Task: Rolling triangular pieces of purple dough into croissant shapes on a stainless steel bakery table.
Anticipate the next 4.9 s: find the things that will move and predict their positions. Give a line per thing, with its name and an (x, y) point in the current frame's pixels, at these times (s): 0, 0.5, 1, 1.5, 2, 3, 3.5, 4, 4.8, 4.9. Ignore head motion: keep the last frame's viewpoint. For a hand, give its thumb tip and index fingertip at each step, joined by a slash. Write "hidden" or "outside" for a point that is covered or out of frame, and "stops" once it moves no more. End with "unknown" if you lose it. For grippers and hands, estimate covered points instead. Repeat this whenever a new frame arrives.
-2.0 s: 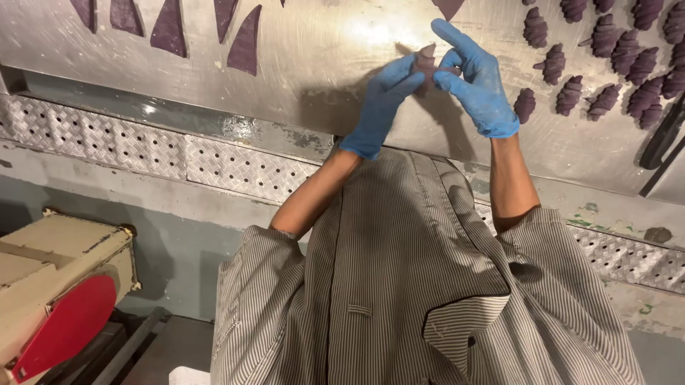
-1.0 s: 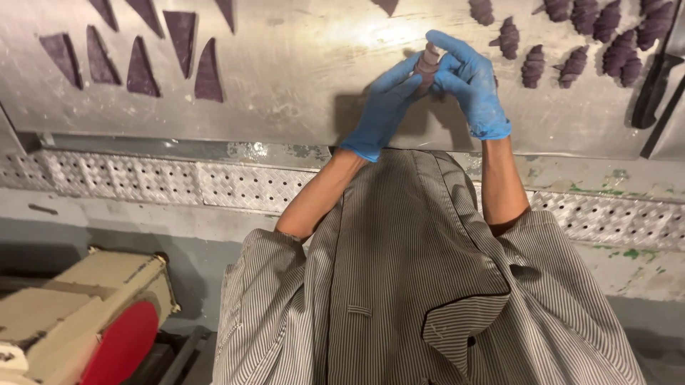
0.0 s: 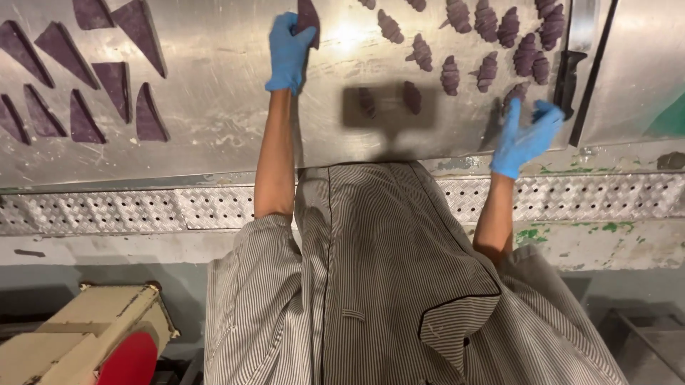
purple dough piece: (307, 21) (311, 123) (311, 113) (306, 90) (305, 97) (293, 107) (288, 110) stops
left hand: (312, 33)/(307, 31) (338, 136)/(326, 110) (363, 158)/(343, 121) (364, 157)/(345, 120) (363, 161)/(348, 123) (318, 131)/(311, 130) (315, 134)/(311, 124) (325, 129)/(313, 127) (324, 124)/(319, 117) (322, 121)/(316, 112)
right hand: (505, 101)/(522, 108) (326, 103)/(319, 109) (331, 93)/(326, 94) unknown

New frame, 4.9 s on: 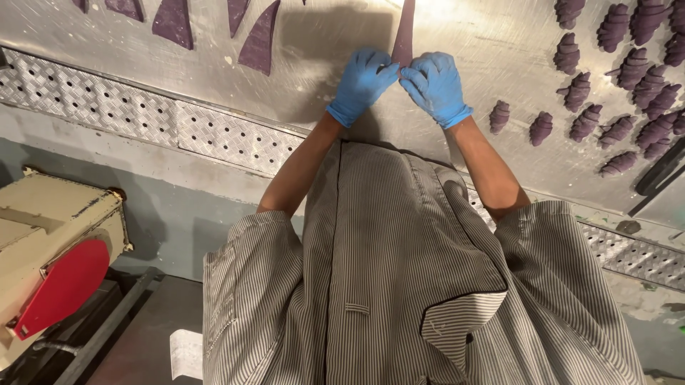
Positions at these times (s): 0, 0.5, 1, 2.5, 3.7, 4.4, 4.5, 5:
purple dough piece: (404, 51) (404, 46) (404, 42) (445, 49) (502, 56) (534, 38) (540, 36) (540, 36)
purple dough piece: (259, 44) (259, 44) (259, 44) (259, 44) (259, 44) (268, 27) (258, 34) (340, 90)
left hand: (398, 76)/(397, 64) (400, 69)/(397, 53) (404, 64)/(405, 39) (431, 54)/(438, 25) (475, 59)/(489, 31) (257, 50)/(224, 35) (254, 49)/(232, 35) (344, 82)/(346, 59)
right hand: (400, 80)/(403, 68) (403, 71)/(407, 52) (403, 66)/(408, 45) (455, 59)/(465, 1) (500, 66)/(502, 22) (495, 46)/(537, 34) (470, 53)/(507, 38) (341, 96)/(354, 69)

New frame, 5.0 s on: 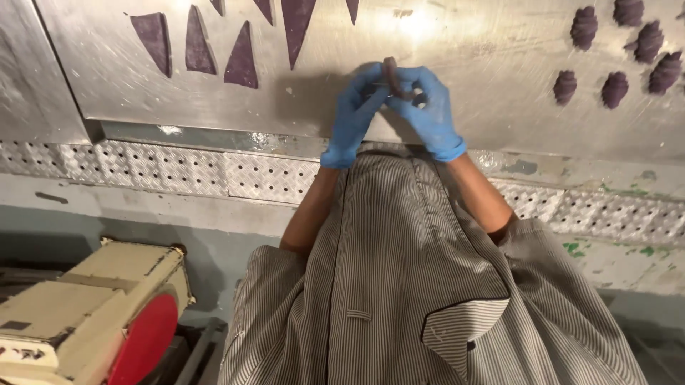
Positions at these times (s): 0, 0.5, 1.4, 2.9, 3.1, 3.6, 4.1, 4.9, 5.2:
purple dough piece: (393, 78) (413, 73) (410, 53) (405, 32) (408, 36) (405, 43) (403, 43) (405, 38) (407, 37)
left hand: (385, 89)/(384, 69) (404, 80)/(408, 71) (388, 60)/(391, 52) (423, 110)/(419, 69) (398, 106)/(402, 78) (383, 76)/(385, 70) (386, 69)/(383, 55) (404, 73)/(394, 64) (403, 67)/(395, 62)
right hand: (385, 101)/(393, 74) (420, 79)/(415, 81) (443, 44)/(417, 63) (406, 2)/outside (426, 71)/(429, 44) (416, 77)/(416, 66) (421, 71)/(419, 61) (403, 68)/(413, 54) (406, 73)/(410, 62)

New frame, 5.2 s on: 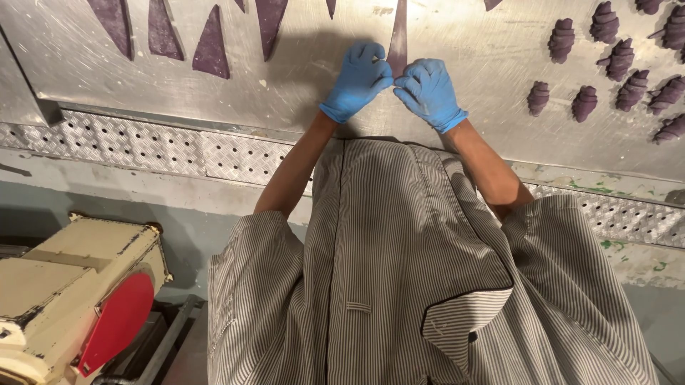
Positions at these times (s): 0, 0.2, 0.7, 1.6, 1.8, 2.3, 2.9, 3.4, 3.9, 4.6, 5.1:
purple dough piece: (398, 51) (399, 50) (398, 51) (392, 50) (392, 48) (401, 26) (425, 46) (444, 52) (470, 54) (580, 120) (592, 128)
purple dough piece: (492, 3) (492, 3) (492, 3) (492, 3) (492, 3) (492, 3) (492, 3) (492, 3) (492, 3) outside (425, 72)
left hand: (392, 80)/(385, 76) (392, 86)/(388, 74) (395, 81)/(389, 70) (392, 71)/(390, 48) (393, 67)/(390, 43) (395, 34)/(399, 28) (418, 57)/(424, 31) (431, 61)/(438, 33) (450, 59)/(464, 31) outside (415, 88)/(415, 68)
right hand: (394, 89)/(399, 78) (398, 82)/(401, 73) (394, 82)/(397, 66) (393, 71)/(395, 51) (393, 68)/(396, 47) (394, 50)/outside (433, 60)/(436, 8) (451, 64)/(459, 12) (474, 67)/(478, 18) (556, 118)/(569, 136) (443, 53)/(415, 51)

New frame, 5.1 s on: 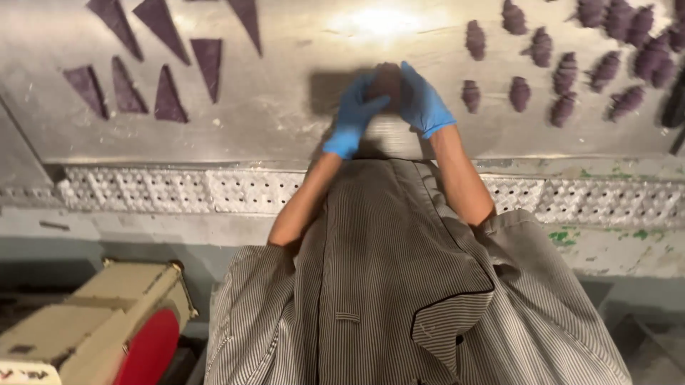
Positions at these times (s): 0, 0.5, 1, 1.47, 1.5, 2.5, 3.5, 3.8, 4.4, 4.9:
purple dough piece: (385, 83) (357, 82) (347, 71) (344, 76) (345, 77) (348, 73) stops
left hand: (387, 99)/(384, 81) (390, 142)/(381, 109) (390, 137)/(373, 99) (381, 150)/(375, 112) (377, 152)/(373, 114) (359, 99)/(353, 88) (358, 94)/(350, 82) (362, 108)/(358, 97) (359, 95)/(353, 83) (361, 88)/(352, 75)
right hand: (405, 64)/(381, 66) (358, 67)/(351, 70) unknown

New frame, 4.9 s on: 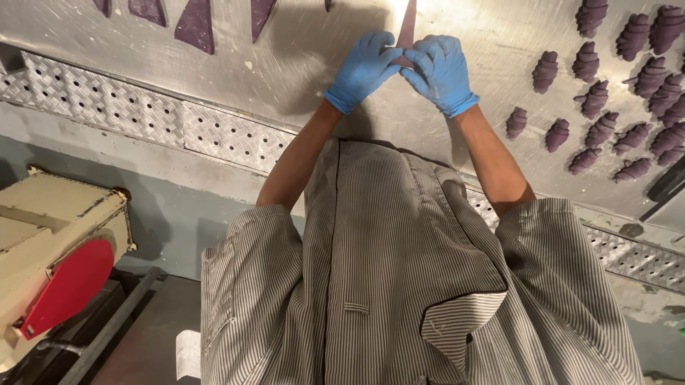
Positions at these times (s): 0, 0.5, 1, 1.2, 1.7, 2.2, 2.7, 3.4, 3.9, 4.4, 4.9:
purple dough piece: (406, 45) (406, 41) (420, 25) (427, 27) (442, 44) (456, 56) (476, 51) (530, 96) (590, 68) (648, 62) (648, 62)
purple dough triangle: (327, 4) (327, 4) (327, 4) (327, 4) (327, 4) (327, 4) (327, 4) (327, 4) (327, 4) outside outside
left hand: (401, 67)/(397, 50) (405, 59)/(403, 37) (409, 26)/(418, 29) (407, 36)/(419, 26) (428, 55)/(437, 29) (447, 58)/(457, 36) (461, 62)/(467, 29) (505, 79)/(515, 55) (410, 1)/outside outside outside
right hand: (404, 69)/(408, 50) (405, 62)/(411, 38) (416, 34)/outside (423, 44)/(429, 2) (443, 55)/(456, 3) (463, 59)/(480, 7) (478, 60)/(494, 12) (517, 105)/(516, 94) (561, 72)/(582, 83) (531, 76)/(546, 75) (461, 59)/(457, 53)

